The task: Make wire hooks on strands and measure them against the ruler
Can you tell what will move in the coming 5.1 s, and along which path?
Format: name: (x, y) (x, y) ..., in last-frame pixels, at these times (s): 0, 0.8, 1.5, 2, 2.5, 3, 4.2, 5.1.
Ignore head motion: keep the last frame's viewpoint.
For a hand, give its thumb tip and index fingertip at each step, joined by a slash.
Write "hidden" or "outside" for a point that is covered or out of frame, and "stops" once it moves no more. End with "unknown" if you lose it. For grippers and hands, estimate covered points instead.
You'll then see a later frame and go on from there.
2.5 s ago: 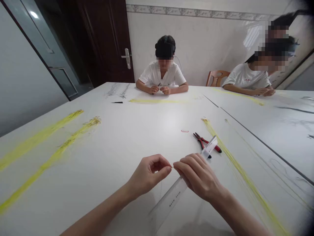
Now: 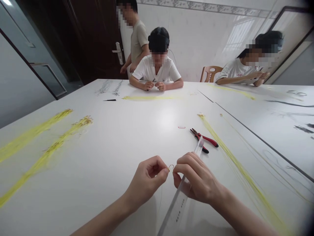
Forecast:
clear plastic ruler: (182, 190) (184, 176) (187, 178) (199, 157) (190, 161) (184, 180) (192, 160) (198, 157)
wire hook on yellow strand: (170, 168) (170, 171) (167, 163) (157, 154) (167, 162) (171, 170) (157, 155) (157, 153)
left hand: (168, 168)/(165, 176) (170, 172)/(165, 176) (166, 165)/(160, 172) (155, 158)/(150, 169) (164, 167)/(158, 176) (165, 173)/(167, 179) (154, 158)/(148, 168) (153, 157)/(150, 167)
right hand: (179, 170)/(176, 176) (176, 171)/(172, 175) (179, 171)/(175, 174) (186, 166)/(194, 133) (178, 167)/(176, 150) (179, 167)/(176, 169) (181, 170)/(182, 140) (182, 166)/(184, 152)

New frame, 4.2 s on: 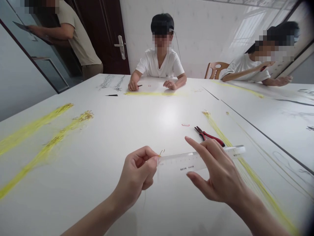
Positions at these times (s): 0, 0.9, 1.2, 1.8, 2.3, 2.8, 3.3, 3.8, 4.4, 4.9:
clear plastic ruler: (201, 161) (207, 158) (207, 158) (207, 158) (207, 160) (209, 160) stops
right hand: (187, 171)/(189, 139) (188, 167)/(192, 151) (188, 167)/(191, 150) (187, 168)/(192, 151) (188, 169)/(190, 150) (189, 168)/(192, 149) stops

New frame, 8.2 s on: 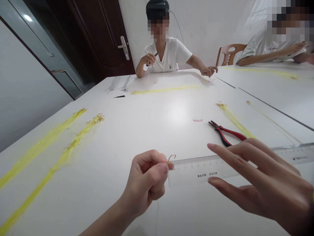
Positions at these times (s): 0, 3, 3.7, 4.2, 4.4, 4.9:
clear plastic ruler: (239, 165) (184, 162) stops
wire hook on yellow strand: (171, 158) hidden hidden (151, 130) stops
right hand: (209, 172)/(211, 147) outside outside unknown

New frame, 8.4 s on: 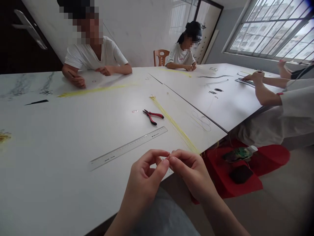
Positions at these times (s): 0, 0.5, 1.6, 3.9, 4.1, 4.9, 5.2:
wire hook on yellow strand: (169, 155) (165, 159) (175, 166) hidden hidden (154, 147) (154, 147)
thin dark strand with wire hook: hidden hidden hidden (205, 110) (199, 111) (157, 145) (157, 146)
left hand: (168, 159)/(170, 160) (164, 160)/(164, 168) unknown
right hand: (169, 158)/(166, 165) (164, 162)/(165, 175) (178, 166)/(180, 171) (204, 107)/(204, 106) (200, 106)/(196, 109) (162, 154)/(162, 154) (161, 158)/(160, 156)

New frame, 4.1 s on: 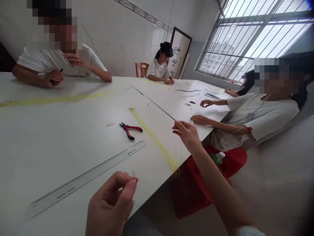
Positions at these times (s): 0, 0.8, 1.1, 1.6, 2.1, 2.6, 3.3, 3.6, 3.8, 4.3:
wire hook on yellow strand: hidden (120, 179) (119, 180) (118, 183) (120, 183) (118, 184) (124, 187) (113, 189) (118, 186) (119, 186)
thin dark strand with wire hook: (174, 126) (123, 176) (121, 178) (125, 183) (131, 187) (128, 176) (133, 178) (171, 152) (187, 124) hidden
right hand: (174, 122)/(172, 124) (129, 187)/(126, 189) (128, 192)/(122, 195) (126, 197)/(124, 202) (130, 190)/(130, 197) (128, 182)/(129, 196) (132, 185)/(135, 196) (175, 134)/(176, 141) (189, 116)/(187, 117) (218, 67)/(212, 74)

